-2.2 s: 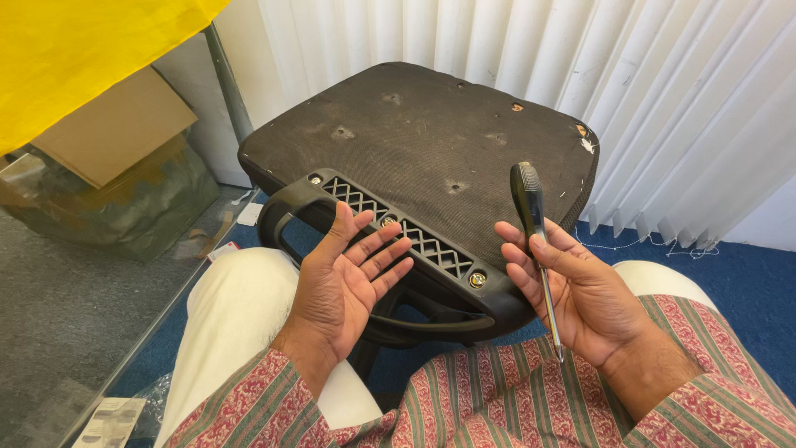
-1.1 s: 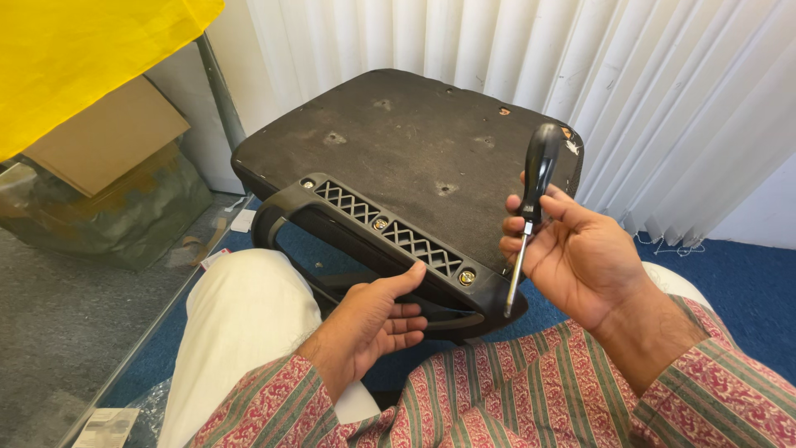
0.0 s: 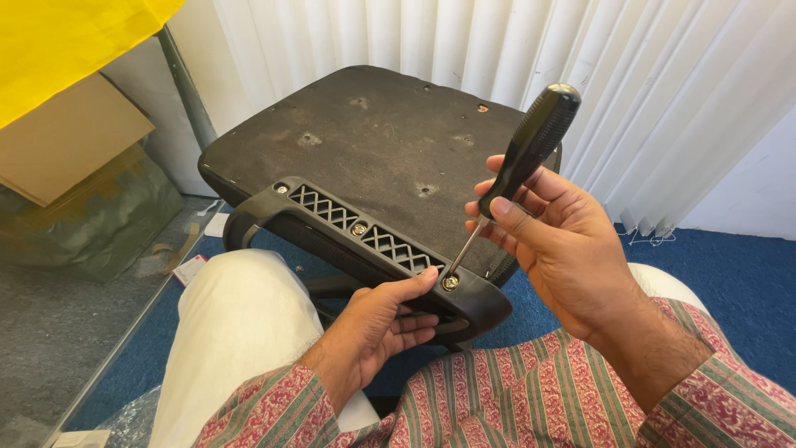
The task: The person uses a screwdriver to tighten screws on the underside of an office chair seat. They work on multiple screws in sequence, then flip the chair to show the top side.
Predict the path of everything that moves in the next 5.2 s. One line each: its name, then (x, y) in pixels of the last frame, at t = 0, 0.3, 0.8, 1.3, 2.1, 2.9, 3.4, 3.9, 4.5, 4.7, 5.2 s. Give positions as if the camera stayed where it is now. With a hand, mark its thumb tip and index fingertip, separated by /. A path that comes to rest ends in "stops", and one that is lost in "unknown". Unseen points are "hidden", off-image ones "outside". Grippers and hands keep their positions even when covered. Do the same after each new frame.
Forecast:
black-handled screwdriver: (509, 178) (513, 184) (506, 185) (509, 179) (500, 180) (489, 173) stops
right hand: (498, 202)/(488, 166) (503, 206)/(492, 169) (495, 210)/(484, 174) (498, 209)/(486, 171) (493, 206)/(477, 171) (478, 202)/(467, 167) stops

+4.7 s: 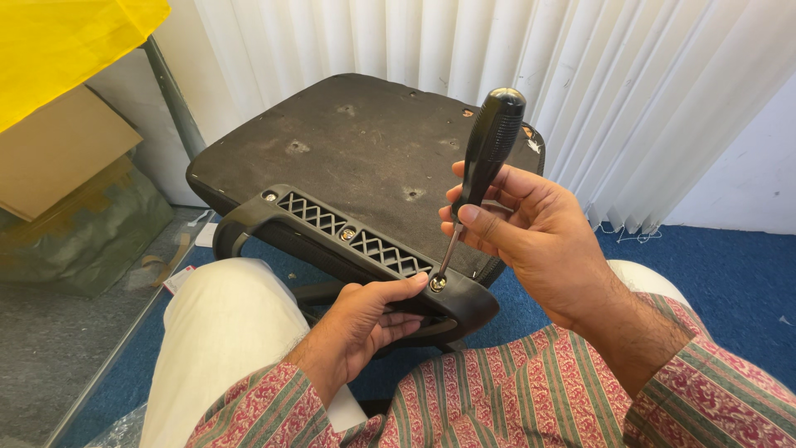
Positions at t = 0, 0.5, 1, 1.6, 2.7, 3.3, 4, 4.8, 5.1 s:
black-handled screwdriver: (475, 183) (474, 186) (470, 188) (481, 184) (478, 181) (475, 183) (466, 178) (457, 185) (464, 180)
right hand: (465, 209)/(455, 175) (463, 211)/(453, 177) (460, 219)/(448, 187) (460, 215)/(458, 171) (471, 211)/(459, 184) (460, 213)/(456, 186) (468, 206)/(450, 177) (450, 218)/(439, 182) (453, 211)/(445, 192)

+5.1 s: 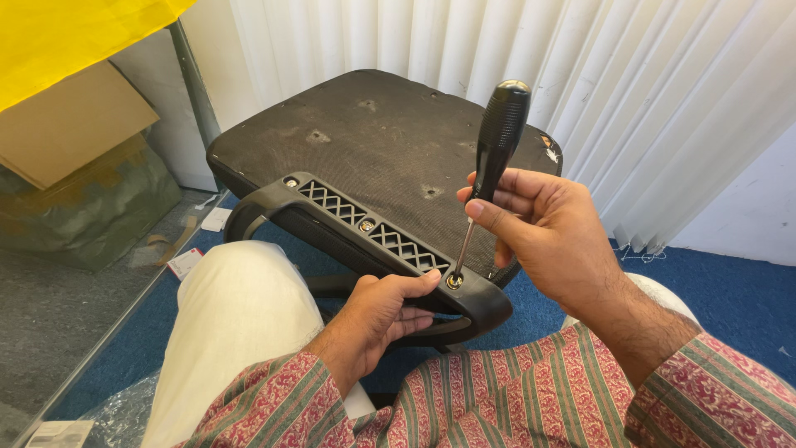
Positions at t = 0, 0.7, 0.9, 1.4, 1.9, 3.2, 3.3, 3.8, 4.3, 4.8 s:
black-handled screwdriver: (488, 177) (510, 178) (512, 179) (488, 176) (483, 180) (496, 181) stops
right hand: (474, 207)/(467, 188) (483, 207)/(490, 189) (492, 203)/(493, 179) (481, 203)/(478, 177) (467, 211)/(473, 182) (486, 221)/(471, 192) stops

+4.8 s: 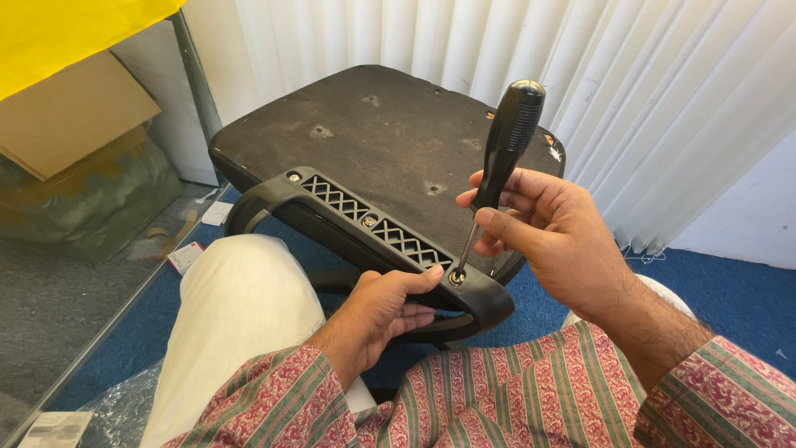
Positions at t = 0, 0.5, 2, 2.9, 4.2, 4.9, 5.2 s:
black-handled screwdriver: (495, 175) (496, 174) (487, 179) (502, 177) (503, 173) (511, 173) (509, 176)
right hand: (484, 213)/(472, 188) (484, 213)/(473, 188) (468, 216)/(466, 191) (490, 208)/(469, 186) (480, 209)/(481, 209) (484, 205)/(479, 180) (502, 201)/(479, 178)

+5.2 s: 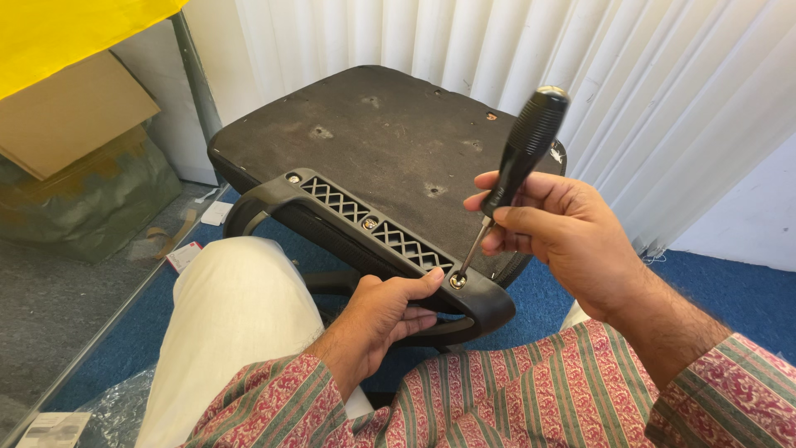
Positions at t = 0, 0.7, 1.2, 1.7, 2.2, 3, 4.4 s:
black-handled screwdriver: (509, 180) (515, 176) (504, 172) (495, 174) (496, 181) (492, 178) (500, 181)
right hand: (502, 206)/(479, 182) (485, 215)/(503, 205) (489, 209)/(485, 164) (471, 215)/(473, 183) (470, 216)/(477, 195) (483, 213)/(467, 182) (491, 210)/(474, 187)

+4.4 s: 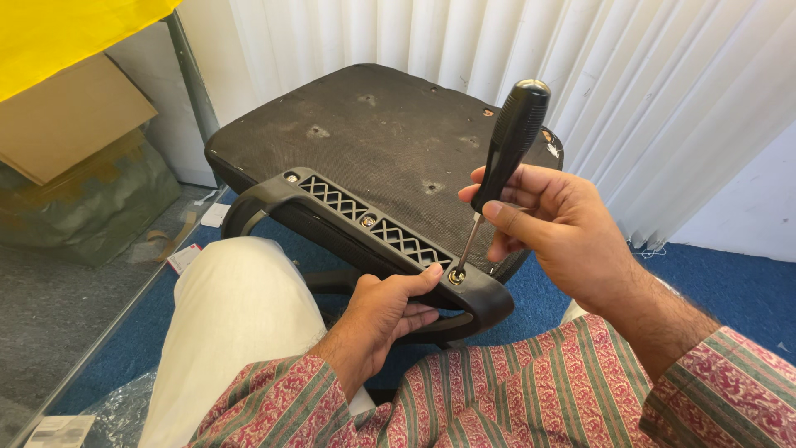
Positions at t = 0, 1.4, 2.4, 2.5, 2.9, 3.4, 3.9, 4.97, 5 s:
black-handled screwdriver: (498, 175) (499, 176) (494, 176) (496, 177) (488, 174) (530, 174) (535, 175) (519, 170) (519, 170)
left hand: (436, 267)/(432, 283) (433, 265)/(433, 283) (430, 268)/(431, 279) (431, 268)/(433, 281) (432, 269)/(431, 283) (431, 265)/(434, 279) (432, 266)/(433, 277) (391, 240)/(400, 261) (393, 240)/(401, 262)
right hand: (490, 206)/(471, 182) (478, 213)/(475, 171) (482, 206)/(471, 191) (482, 210)/(473, 195) (469, 205)/(464, 195) (503, 192)/(506, 195) (511, 192)/(505, 197) (493, 192)/(485, 190) (492, 191)/(484, 190)

